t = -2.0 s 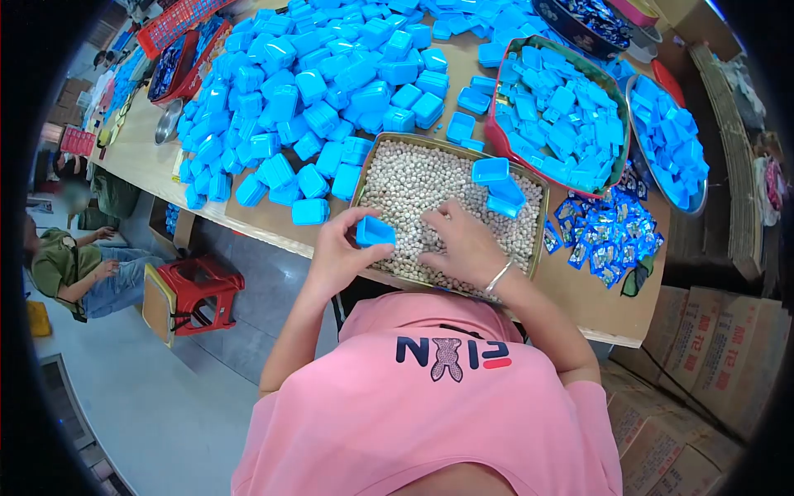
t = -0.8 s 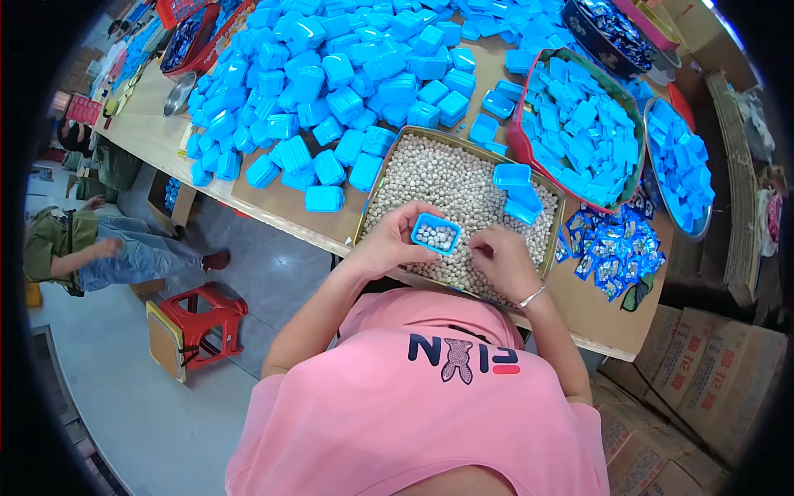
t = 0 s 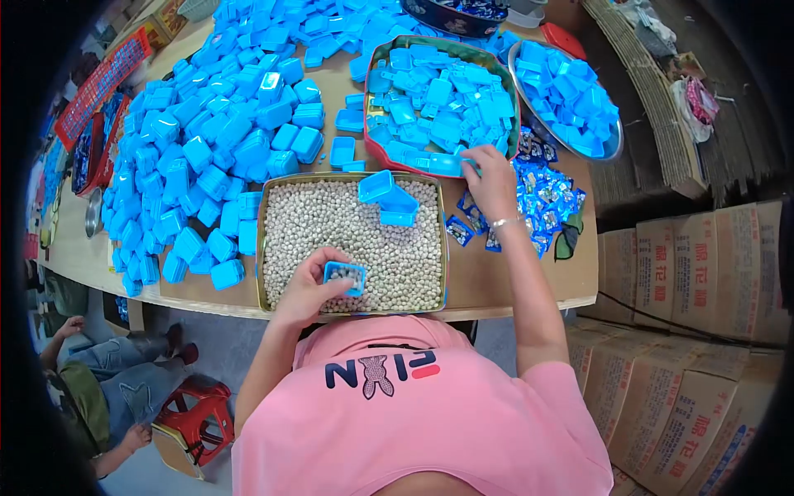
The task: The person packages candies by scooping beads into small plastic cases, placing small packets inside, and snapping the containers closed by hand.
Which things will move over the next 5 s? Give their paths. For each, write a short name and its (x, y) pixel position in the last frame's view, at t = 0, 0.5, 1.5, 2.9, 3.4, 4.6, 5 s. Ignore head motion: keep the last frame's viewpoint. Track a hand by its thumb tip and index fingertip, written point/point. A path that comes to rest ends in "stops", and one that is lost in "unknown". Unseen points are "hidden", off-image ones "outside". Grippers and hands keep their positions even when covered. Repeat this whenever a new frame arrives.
blue plastic case half: (344, 279) (340, 274) (331, 259) (358, 282) (366, 279) (360, 267) (348, 266)
blue plastic case half: hidden hidden (341, 240) (358, 274) (366, 273) (358, 261) (347, 261)
small blue printed packet: hidden hidden hidden (456, 229) (369, 274) (358, 260) hidden
small blue printed packet: hidden hidden hidden hidden hidden (389, 242) (350, 263)
left hand: (349, 285)/(347, 261) (340, 269)/(337, 257) (337, 283)/(329, 242) (351, 273)/(352, 259) (352, 262)/(358, 256) (351, 273)/(355, 244) (343, 269)/(347, 242)
right hand: (463, 167)/(461, 161) (448, 153)/(448, 147) (360, 255)/(340, 230) (471, 237)/(469, 231) (415, 237)/(419, 234) (407, 240)/(405, 225) (400, 128)/(408, 124)

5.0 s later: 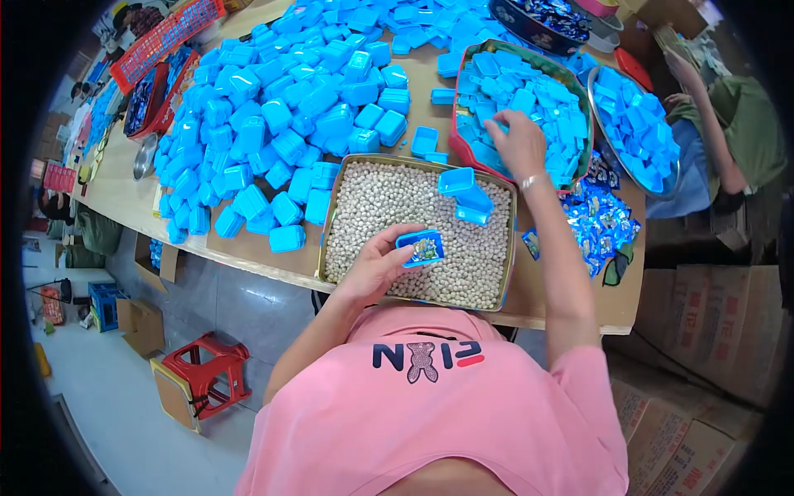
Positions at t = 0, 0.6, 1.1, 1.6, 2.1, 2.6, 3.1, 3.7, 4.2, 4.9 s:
blue plastic case half: (421, 252) (415, 251) (415, 255) (415, 259) (412, 273) (410, 271) (413, 270) (420, 260) (426, 243) (410, 269)
blue plastic case half: (421, 247) (415, 248) (415, 252) (415, 255) (411, 267) (409, 265) (413, 262) (421, 253) (426, 241) (409, 267)
blue plastic lid with tab: hidden (463, 261) (466, 262) (467, 250) (416, 270) (414, 269) (414, 268) (423, 266) hidden hidden
right hand: (487, 129)/(495, 128) (485, 270)/(484, 254) (478, 268)/(475, 254) (473, 266)/(464, 251) (435, 283)/(422, 270) (432, 283)/(420, 268) (431, 275)/(425, 250) (424, 276)/(429, 235) (427, 269)/(443, 241) (428, 271)/(414, 260)

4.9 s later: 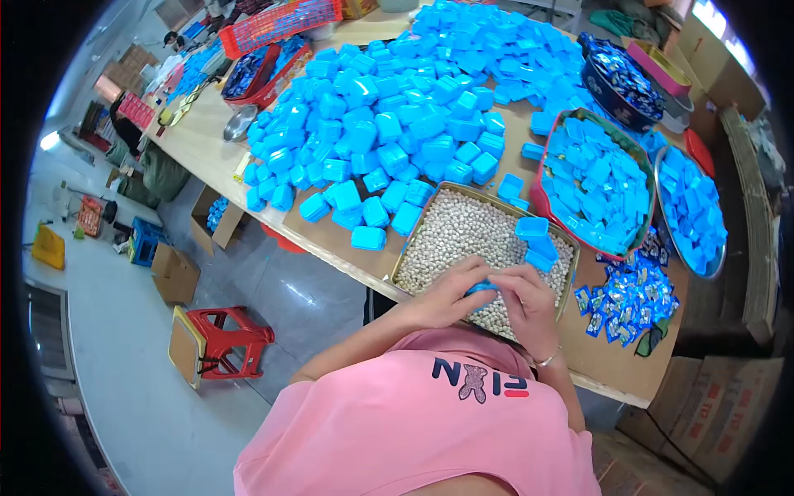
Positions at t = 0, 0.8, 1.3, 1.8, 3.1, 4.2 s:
blue plastic case half: (481, 289) (468, 192) hidden hidden hidden hidden
blue plastic case half: (481, 286) (469, 190) hidden hidden hidden hidden
blue plastic case half: (532, 228) (537, 226) (485, 259) (444, 269) (474, 282) (474, 273)
left hand: (487, 301)/(501, 278) (471, 195)/(480, 175) (476, 250)/(483, 223) (431, 266)/(442, 253) (464, 277)/(474, 265) (471, 290)/(476, 262)
right hand: (497, 293)/(490, 280) (533, 251)/(539, 244) (499, 275)/(504, 262) (475, 301)/(476, 284) (530, 289)/(530, 283) (514, 173)/(515, 172)

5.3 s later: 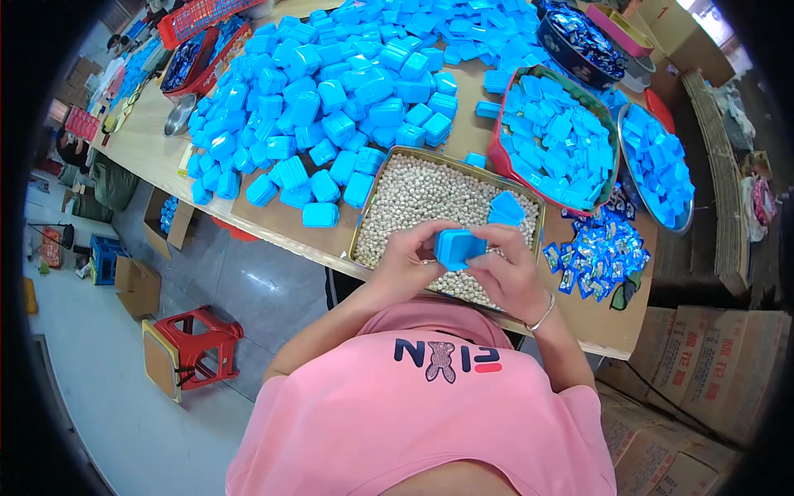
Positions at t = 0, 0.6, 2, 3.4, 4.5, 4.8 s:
blue plastic case half: (448, 248) (450, 251) (464, 256) (479, 264) (437, 253) (437, 249)
blue plastic case half: (464, 247) (464, 247) (464, 248) (480, 258) (438, 249) (437, 245)
small blue printed packet: hidden hidden (565, 257) (484, 259) (442, 252) (440, 249)
left hand: (446, 268)/(458, 228) (445, 269)/(460, 231) (454, 254)/(464, 237) (474, 255)/(483, 240) (438, 247)/(444, 233) (436, 244)/(442, 229)
right hand: (471, 265)/(475, 262) (474, 263)/(478, 261) (501, 264)/(507, 263) (565, 287)/(573, 289) (481, 150)/(478, 150) (496, 119)/(496, 118)

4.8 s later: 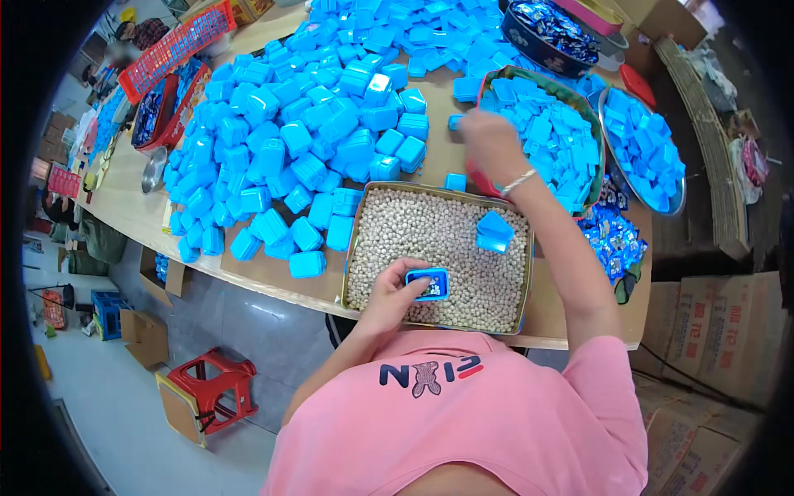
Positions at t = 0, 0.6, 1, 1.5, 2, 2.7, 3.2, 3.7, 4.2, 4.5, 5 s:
blue plastic case half: (427, 286) (432, 284) (433, 287) (449, 288) (444, 296) (448, 308) (447, 314) (450, 314) (454, 312) (453, 312) (449, 317)
blue plastic case half: (427, 283) (432, 282) (433, 284) (449, 285) (443, 292) (447, 303) (447, 311) (450, 311) (454, 310) (453, 309) (449, 320)
small blue printed packet: (431, 286) (432, 283) (433, 289) (447, 289) (442, 295) hidden hidden hidden hidden hidden hidden
blue plastic lid with tab: hidden hidden (576, 168) (500, 280) (493, 274) (452, 307) (451, 313) (452, 311) (457, 306) (453, 308) (449, 327)
left hand: (425, 282)/(429, 265) (430, 290)/(432, 265) (434, 306)/(432, 269) (447, 315)/(446, 268) (435, 300)/(440, 273) (453, 324)/(456, 291) (452, 334)/(456, 297) (451, 331)/(456, 296) (451, 333)/(450, 289) (447, 331)/(451, 290) (447, 342)/(454, 297)
right hand: (470, 136)/(470, 135) (535, 148)/(542, 141) (573, 170)/(572, 163) (507, 297)/(507, 287) (500, 289)/(501, 276) (472, 320)/(465, 308) (470, 330)/(459, 318) (475, 328)/(461, 317) (475, 327)/(465, 311) (473, 326)/(460, 313) (466, 334)/(462, 318)

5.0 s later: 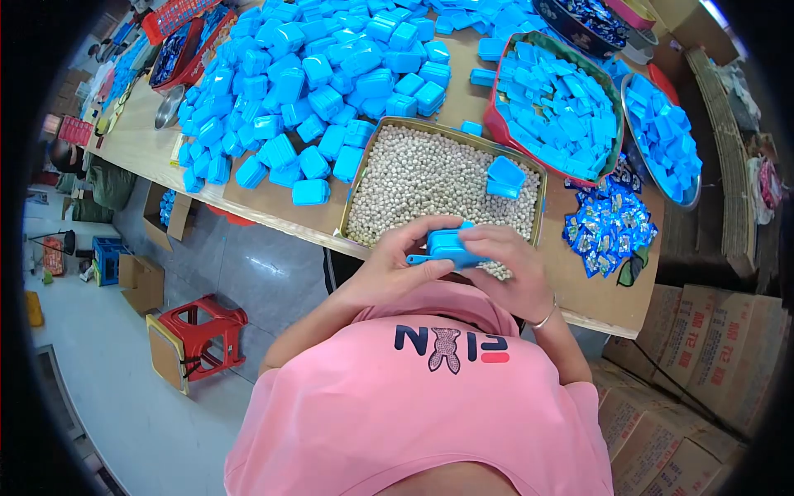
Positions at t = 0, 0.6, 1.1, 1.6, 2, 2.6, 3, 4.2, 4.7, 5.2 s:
blue plastic case half: (452, 244) (458, 248) (454, 247) (452, 249) (463, 276) (456, 244) (452, 243) (435, 278) (436, 273) (441, 237)
blue plastic case half: (452, 248) (457, 254) (453, 256) (449, 256) (462, 283) (454, 249) (449, 247) (433, 286) (435, 278) (440, 242)
blue plastic lid with tab: (450, 255) (457, 264) (453, 268) (446, 267) (461, 296) (454, 261) hidden hidden hidden hidden
left hand: (446, 273)/(459, 224) (444, 275)/(459, 228) (442, 280)/(459, 234) (427, 277)/(440, 233) (444, 302)/(465, 267) (449, 276)/(459, 227) (461, 262)/(457, 225) (453, 285)/(446, 273) (458, 281)/(465, 247) (454, 255)/(444, 185)
right hand: (468, 269)/(465, 245) (466, 277)/(476, 218) (459, 280)/(471, 222) (453, 281)/(470, 230) (464, 306)/(480, 251) (450, 271)/(468, 224) (454, 262)/(471, 220) (466, 284)/(466, 276) (466, 277)/(472, 251) (451, 266)/(463, 223)

